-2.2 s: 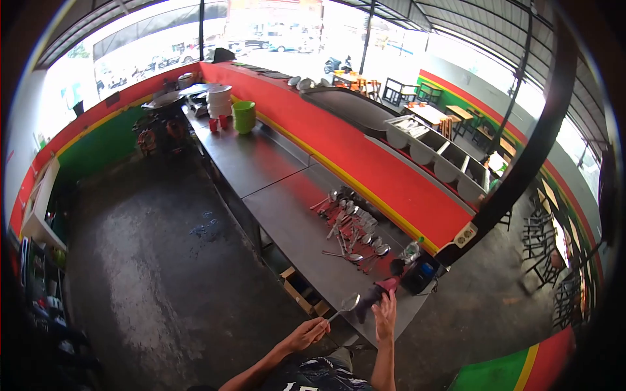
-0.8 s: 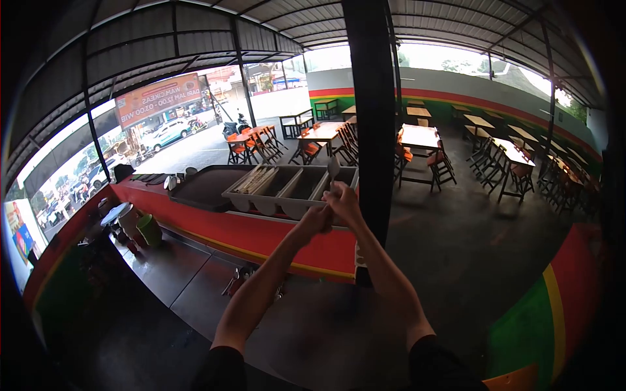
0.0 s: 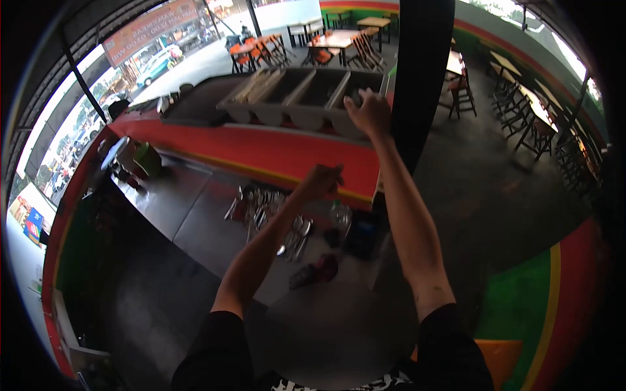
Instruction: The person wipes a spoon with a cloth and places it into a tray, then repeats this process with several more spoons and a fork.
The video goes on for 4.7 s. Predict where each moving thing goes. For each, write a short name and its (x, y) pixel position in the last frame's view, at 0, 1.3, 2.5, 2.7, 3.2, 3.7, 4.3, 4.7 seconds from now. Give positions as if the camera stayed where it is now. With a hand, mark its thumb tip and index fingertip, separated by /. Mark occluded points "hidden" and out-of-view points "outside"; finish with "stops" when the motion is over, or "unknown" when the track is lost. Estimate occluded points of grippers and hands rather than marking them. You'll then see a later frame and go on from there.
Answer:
metal spoon: hidden (273, 252) (318, 299) (318, 296) (300, 283) (308, 282) (315, 302) (339, 328)
gray and maroon cloth: (315, 273) (310, 276) (326, 288) (330, 282) (349, 281) (301, 291) (339, 318) (331, 343)
left hand: (340, 165)/(337, 185) (263, 255)/(257, 251) (319, 307)/(319, 304) (320, 301)/(319, 303) (283, 297)/(288, 300) (280, 299)/(282, 298) (293, 322)/(294, 327) (319, 365)/(318, 359)
right hand: (346, 99)/(361, 92) (307, 284)/(315, 265) (323, 295)/(335, 285) (327, 284)/(339, 277) (350, 277)/(360, 275) (304, 288)/(308, 286) (354, 319)/(352, 314) (334, 344)/(338, 336)

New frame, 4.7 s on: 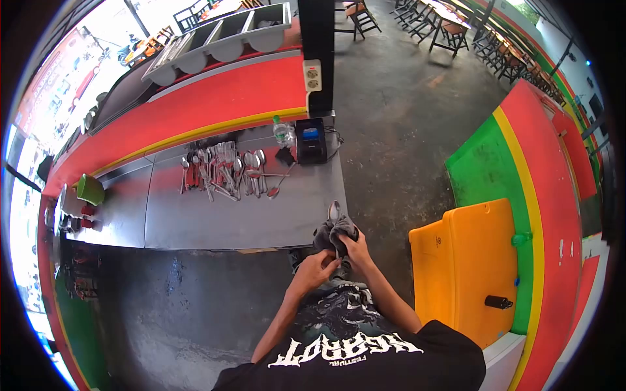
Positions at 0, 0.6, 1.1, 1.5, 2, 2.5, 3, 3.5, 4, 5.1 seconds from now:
metal spoon: (334, 219) (323, 217) (258, 201) (251, 196) (252, 178) (211, 152) (233, 142) (242, 28) (249, 22) hidden
gray and maroon cloth: (335, 236) (339, 244) (329, 229) (279, 231) (276, 200) (283, 199) (282, 199) (282, 199) (282, 199) (285, 202)
left hand: (338, 261)/(333, 258) (328, 213)/(328, 214) (243, 194)/(250, 198) (252, 192)/(260, 198) (255, 179)/(259, 188) (207, 146)/(215, 151) (228, 141)/(241, 144) (242, 19)/(244, 35) (248, 14)/(247, 28) (268, 201)/(265, 202)
right hand: (338, 233)/(338, 225) (342, 245)/(342, 231) (326, 224)/(328, 217) (275, 213)/(271, 212) (260, 201)/(264, 186) (268, 204)/(280, 186) (251, 168)/(248, 173) (233, 48)/(237, 42) (249, 39)/(253, 28) (283, 215)/(283, 195)

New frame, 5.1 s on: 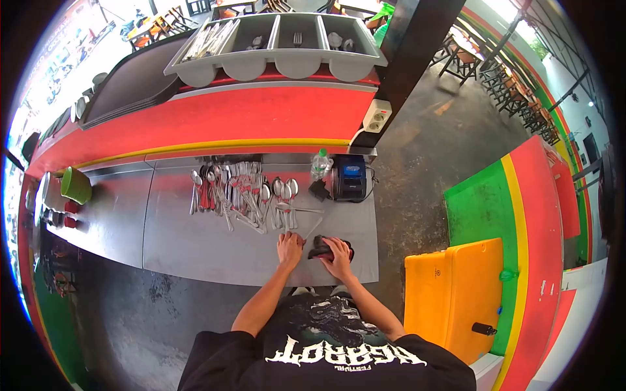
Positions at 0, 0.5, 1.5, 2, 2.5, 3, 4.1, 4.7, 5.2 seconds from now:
metal spoon: (309, 233) (301, 258) (285, 239) (295, 236) (354, 258) (381, 262) (406, 265) (387, 259) (403, 257)
gray and maroon cloth: (330, 249) (318, 259) (312, 262) (328, 259) (369, 247) (404, 247) (431, 246) (427, 243) (426, 262)
left hand: (303, 241)/(299, 240) (300, 262)/(300, 259) (288, 245)/(290, 250) (306, 250)/(307, 241) (361, 261)/(358, 258) (385, 273)/(381, 274) (415, 273)/(412, 271) (395, 275)/(393, 274) (405, 275)/(411, 282)
right hand: (322, 259)/(325, 239) (322, 266)/(322, 247) (305, 263)/(308, 255) (318, 261)/(321, 250) (362, 244)/(360, 239) (395, 241)/(399, 232) (422, 250)/(425, 234) (422, 240)/(419, 233) (421, 261)/(411, 257)

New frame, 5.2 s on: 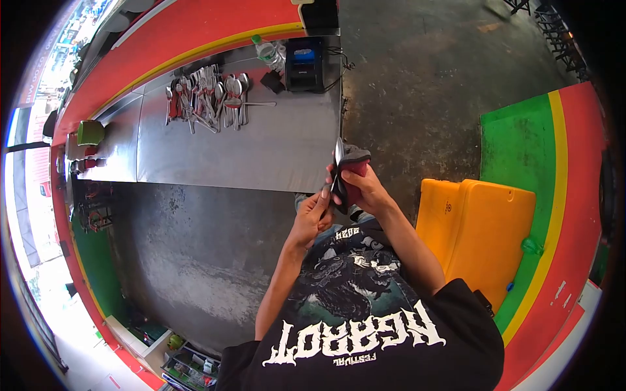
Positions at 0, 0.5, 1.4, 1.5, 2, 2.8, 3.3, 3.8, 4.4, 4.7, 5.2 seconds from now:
metal spoon: (336, 164) (345, 185) (343, 165) (343, 168) (322, 166) (301, 195) (250, 202) (248, 191) (229, 148) (201, 71) outside
gray and maroon cloth: (350, 176) (368, 156) (352, 166) (358, 162) (335, 182) (329, 187) (338, 184) (278, 166) stops
left hand: (323, 190)/(337, 204) (335, 212)/(338, 215) (338, 205)/(335, 216) (337, 211)/(334, 222) (324, 208)/(330, 216) (306, 202)/(310, 193) (236, 199)/(245, 186) (237, 196)/(247, 183) (218, 146)/(234, 141) (192, 74)/(203, 73) unknown
right hand: (345, 173)/(337, 165) (359, 154)/(365, 142) (340, 169)/(346, 166) (348, 162)/(352, 162) (331, 188)/(324, 188) (317, 222)/(310, 210) (320, 209)/(317, 203) (281, 195)/(274, 196) (260, 167)/(261, 177) (218, 111)/(221, 112) outside

